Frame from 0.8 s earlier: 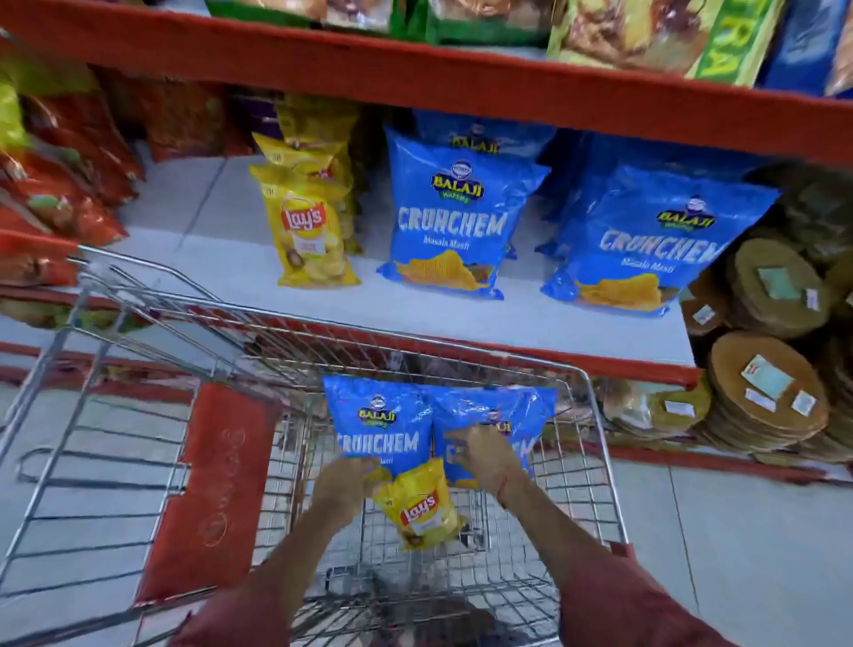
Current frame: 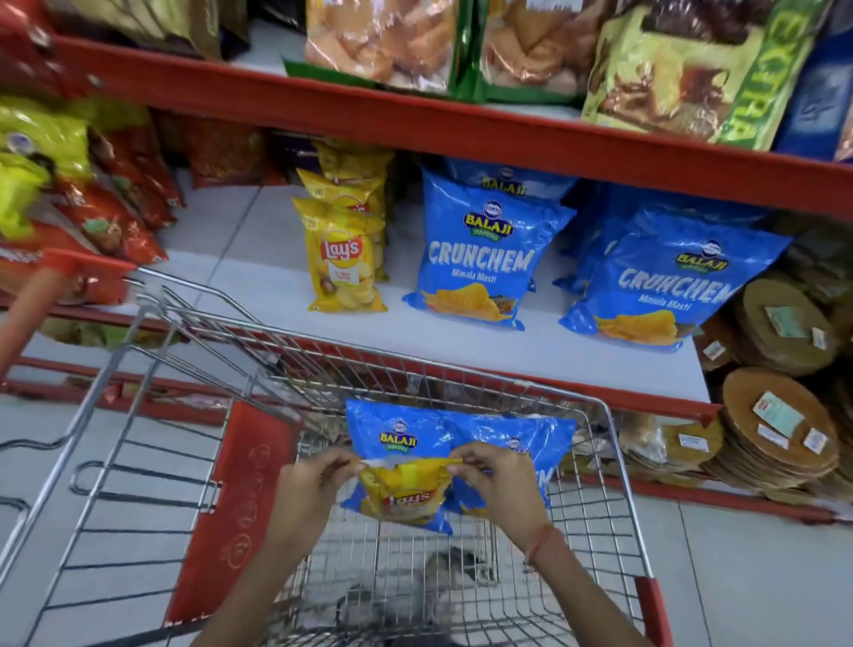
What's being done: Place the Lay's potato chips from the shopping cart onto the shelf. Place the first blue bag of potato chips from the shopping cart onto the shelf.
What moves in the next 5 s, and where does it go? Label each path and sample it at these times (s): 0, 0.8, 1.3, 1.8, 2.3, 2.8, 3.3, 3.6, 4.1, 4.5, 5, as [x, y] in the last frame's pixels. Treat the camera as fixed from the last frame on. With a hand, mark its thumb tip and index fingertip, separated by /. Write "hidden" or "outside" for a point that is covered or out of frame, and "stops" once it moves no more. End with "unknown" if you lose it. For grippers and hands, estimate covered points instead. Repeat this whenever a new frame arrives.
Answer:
yellow Lay's chips bag: [407, 488] [360, 274] [357, 286] stops
blue Balaji Crunchem chips bag: [397, 443] [397, 443] [397, 443] [397, 443] [395, 449] [378, 475] [367, 454] [406, 411] [565, 296] [554, 311] [568, 305]
left hand: [362, 470]/[363, 468] [298, 236]/[298, 234] [296, 270]/[293, 261] [338, 412]/[344, 410] [350, 409]/[348, 404] [322, 452]/[322, 448] [295, 427]/[299, 417] [319, 352]/[320, 342] [445, 225]/[451, 215] [460, 267]/[454, 257] [450, 415]/[454, 406]
right hand: [451, 471]/[451, 465] [402, 233]/[401, 231] [407, 267]/[418, 251] [449, 428]/[448, 436] [449, 434]/[448, 441] [415, 447]/[436, 443] [431, 437]/[454, 471] [490, 379]/[511, 419] [643, 242]/[653, 277] [609, 284]/[615, 282] [563, 457]/[559, 463]

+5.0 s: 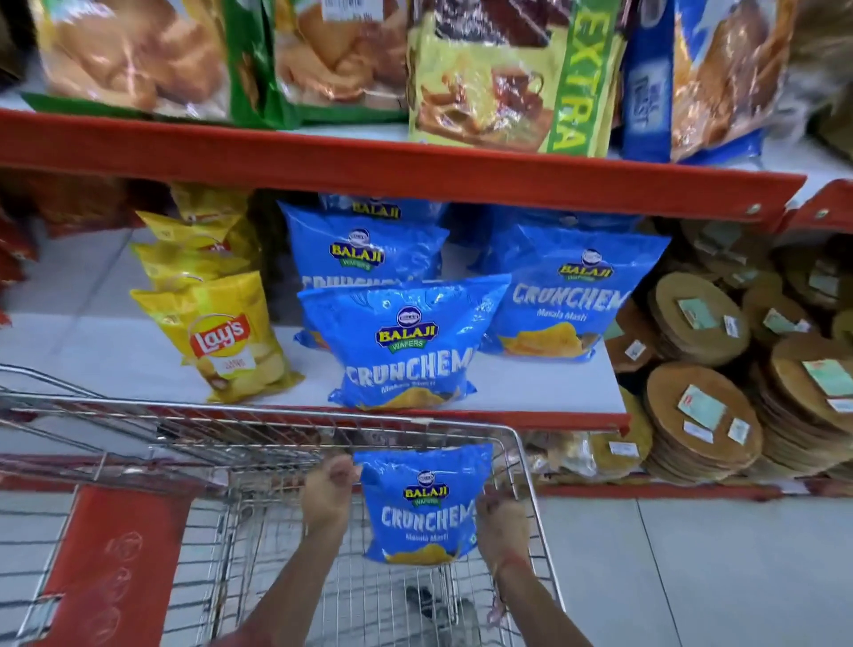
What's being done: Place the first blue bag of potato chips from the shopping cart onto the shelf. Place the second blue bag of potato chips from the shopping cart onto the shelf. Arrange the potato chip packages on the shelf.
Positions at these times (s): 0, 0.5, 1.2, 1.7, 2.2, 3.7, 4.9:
blue Balaji Crunchem chips bag: [404, 347] [404, 347] [404, 347] [404, 347] [404, 347] [376, 356] [358, 350]
blue Balaji Crunchem chips bag: [424, 506] [417, 516] [494, 438] [634, 350] [603, 360] [589, 357] [619, 361]
left hand: [352, 466]/[352, 457] [345, 495]/[345, 482] [363, 381]/[357, 363] [549, 308]/[538, 302] [500, 312]/[497, 299] [320, 296]/[314, 283] [550, 300]/[548, 290]
right hand: [478, 496]/[478, 502] [481, 495]/[476, 492] [629, 383]/[627, 384] [754, 307]/[744, 305] [654, 294]/[675, 269] [440, 292]/[440, 261] [701, 308]/[680, 304]

